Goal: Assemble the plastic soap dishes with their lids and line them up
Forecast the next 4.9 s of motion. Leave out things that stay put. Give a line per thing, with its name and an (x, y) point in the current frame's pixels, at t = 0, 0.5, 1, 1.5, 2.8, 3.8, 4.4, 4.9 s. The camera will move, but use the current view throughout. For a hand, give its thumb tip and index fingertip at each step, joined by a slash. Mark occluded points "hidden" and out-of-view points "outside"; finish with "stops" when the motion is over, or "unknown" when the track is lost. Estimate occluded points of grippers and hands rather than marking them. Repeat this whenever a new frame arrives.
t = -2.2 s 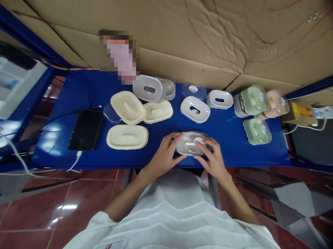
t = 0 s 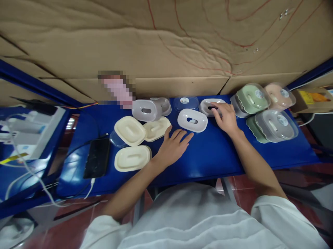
cream soap dish base: (157, 129) (157, 129) (157, 129) (157, 129) (151, 131) (171, 138) (184, 153) (184, 162)
grey slotted soap dish tray: (212, 107) (215, 113) (219, 120) (219, 120) (219, 120) (223, 107) (225, 102) (197, 162)
clear lid with sticker: (186, 103) (186, 103) (186, 103) (187, 107) (188, 139) (216, 121) stops
grey slotted soap dish tray: (193, 120) (193, 120) (193, 120) (190, 126) (182, 117) (203, 131) stops
left hand: (186, 143)/(193, 134) (185, 138)/(188, 130) (187, 126)/(187, 122) (184, 136)/(182, 132) (179, 124)/(177, 122) (185, 149)/(184, 140) (182, 167)/(186, 164) (179, 168)/(184, 160)
right hand: (213, 111)/(209, 105) (212, 111)/(208, 105) (200, 103)/(197, 100) (190, 113)/(187, 103) (197, 139)/(194, 133) (225, 114)/(221, 103) (231, 113)/(227, 105) (208, 167)/(198, 160)

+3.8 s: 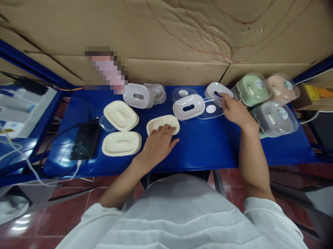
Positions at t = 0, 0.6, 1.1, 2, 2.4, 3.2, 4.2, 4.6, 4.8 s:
cream soap dish base: (163, 126) (176, 141) (174, 150) hidden hidden hidden hidden hidden hidden
grey slotted soap dish tray: (219, 93) (220, 85) (178, 140) (177, 124) (178, 121) (179, 122) (176, 125) stops
clear lid with sticker: (210, 109) (210, 109) (210, 109) (209, 109) (208, 109) (182, 117) (179, 122) stops
grey slotted soap dish tray: (188, 107) (188, 107) (188, 107) (193, 100) (179, 96) stops
left hand: (175, 137)/(176, 129) (171, 155)/(175, 152) (168, 156)/(172, 147) (171, 133)/(172, 129) (175, 130)/(172, 129) (175, 131)/(177, 118) (174, 135)/(177, 115) stops
right hand: (222, 103)/(219, 92) (227, 100)/(224, 92) (198, 156)/(187, 148) (208, 110)/(205, 96) (207, 118)/(205, 114) (185, 127)/(182, 108) (183, 137)/(175, 123) stops

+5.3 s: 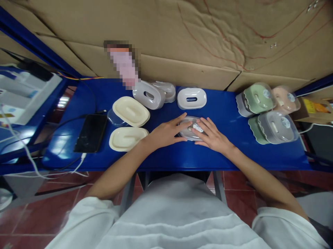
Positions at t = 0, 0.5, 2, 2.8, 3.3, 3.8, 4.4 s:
grey slotted soap dish tray: (191, 130) (194, 129) (228, 107) stops
clear lid with sticker: (193, 127) (196, 126) (229, 104) stops
cream soap dish base: (128, 139) (128, 139) (163, 137) hidden hidden hidden hidden
grey slotted soap dish tray: (191, 98) (191, 98) (196, 110) (184, 119) (182, 122) (182, 122) (183, 117)
clear lid with sticker: (190, 93) (190, 93) (190, 93) (190, 93) (190, 93) (194, 103) (184, 113)
left hand: (185, 139)/(191, 123) (188, 139)/(195, 123) (161, 152)/(169, 145) (177, 129)/(180, 123) (178, 130)/(174, 126) (177, 130)/(175, 126) (179, 127)/(176, 107)
right hand: (196, 143)/(190, 130) (197, 142)/(197, 124) (202, 120)/(198, 115) (188, 133)/(182, 127) (196, 113)/(194, 101) (197, 113)/(196, 104) (196, 120)/(192, 111)

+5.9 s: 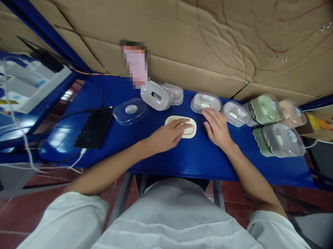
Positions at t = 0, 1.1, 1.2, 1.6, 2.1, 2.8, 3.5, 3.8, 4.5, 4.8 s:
cream soap dish base: (181, 127) (187, 134) (187, 134) (188, 133) hidden hidden hidden hidden hidden hidden
grey slotted soap dish tray: (156, 95) (186, 120) (186, 123) (188, 121) (186, 123) stops
clear lid with sticker: (131, 111) (131, 111) (131, 111) (131, 111) (131, 111) (181, 116) (189, 121) (187, 122) stops
left hand: (179, 130)/(190, 124) (183, 130)/(188, 125) (185, 134)/(191, 130) (180, 133)/(184, 126) (177, 132)/(182, 129) (180, 128)/(185, 110) (183, 134)/(186, 115) (180, 134)/(184, 121) (181, 134)/(180, 122) (182, 136)/(181, 120)
right hand: (203, 125)/(199, 112) (192, 139)/(190, 125) (192, 139)/(188, 125) (197, 134)/(191, 125) (194, 136)/(187, 127) (191, 137)/(194, 116) (195, 134)/(196, 117) (195, 136)/(191, 122) (195, 135)/(189, 124) (195, 134)/(191, 124)

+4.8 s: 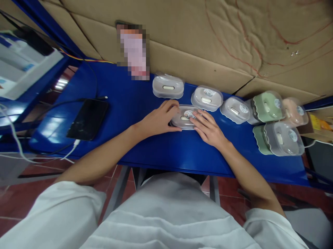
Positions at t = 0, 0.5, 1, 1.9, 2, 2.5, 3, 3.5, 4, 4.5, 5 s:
grey slotted soap dish tray: (185, 118) (186, 118) (190, 117) (217, 99) (216, 96) (216, 93) stops
clear lid with sticker: (186, 116) (187, 114) (192, 113) (220, 95) (219, 92) (219, 89) stops
grey slotted soap dish tray: (168, 87) (168, 87) (168, 87) (169, 89) (170, 92) (183, 117) (188, 115) (200, 110) (185, 120) (182, 125) (187, 124)
cream soap dish base: hidden hidden hidden hidden hidden hidden (188, 130) (183, 127) (181, 133) hidden hidden
clear lid with sticker: hidden hidden hidden hidden (175, 79) (175, 79) (175, 79) (175, 79) (175, 79) (177, 84) (179, 100)
left hand: (181, 131)/(180, 115) (181, 129)/(183, 114) (182, 126)/(187, 114) (174, 111)/(176, 97) (174, 111)/(176, 99) (182, 126)/(185, 123) (184, 124)/(189, 120) (178, 131)/(185, 126) (174, 135)/(183, 121) (172, 105)/(175, 90) (175, 110)/(175, 99)
right hand: (195, 130)/(190, 119) (194, 131)/(192, 117) (197, 127)/(195, 113) (218, 112)/(226, 95) (215, 109)/(222, 93) (192, 135)/(191, 118) (197, 128)/(195, 121) (209, 117)/(206, 114) (190, 134)/(186, 126) (190, 137)/(183, 133) (193, 134)/(201, 109)

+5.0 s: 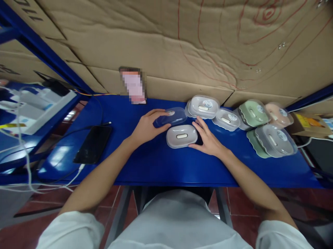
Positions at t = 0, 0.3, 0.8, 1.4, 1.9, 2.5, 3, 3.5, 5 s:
grey slotted soap dish tray: (226, 120) (226, 120) (226, 120) (226, 120) (226, 120) (219, 125) (210, 129) (222, 129) (222, 129)
clear lid with sticker: (228, 118) (228, 118) (228, 118) (228, 118) (228, 118) (221, 120) (222, 114) stops
grey slotted soap dish tray: (203, 108) (203, 108) (203, 108) (203, 108) (203, 108) (203, 108) (203, 108) (194, 119) (190, 141)
clear lid with sticker: (205, 104) (205, 104) (205, 104) (205, 104) (205, 104) (205, 104) (205, 104) (189, 117) (194, 124)
grey slotted soap dish tray: (182, 136) (183, 136) (183, 134) (182, 135) (172, 126) (164, 123) (163, 122) (167, 123) (166, 119)
cream soap dish base: hidden hidden hidden hidden hidden hidden hidden (174, 132) (165, 129)
clear lid with sticker: (170, 117) (182, 132) (184, 129) (181, 131) (171, 123) (165, 117) (156, 108) stops
left hand: (170, 125)/(169, 116) (178, 148)/(178, 136) (180, 143)/(181, 134) (181, 144)/(181, 133) (169, 134)/(172, 121) (165, 123)/(162, 112) (172, 131)/(170, 122) (172, 128)/(174, 123) (185, 155)/(189, 148)
right hand: (189, 146)/(192, 121) (190, 145)/(186, 128) (191, 143)/(189, 126) (189, 145)/(186, 131) (195, 136)/(194, 120) (216, 127)/(219, 115) (207, 127)/(205, 116) (199, 125)/(202, 110) (195, 130)/(196, 123)

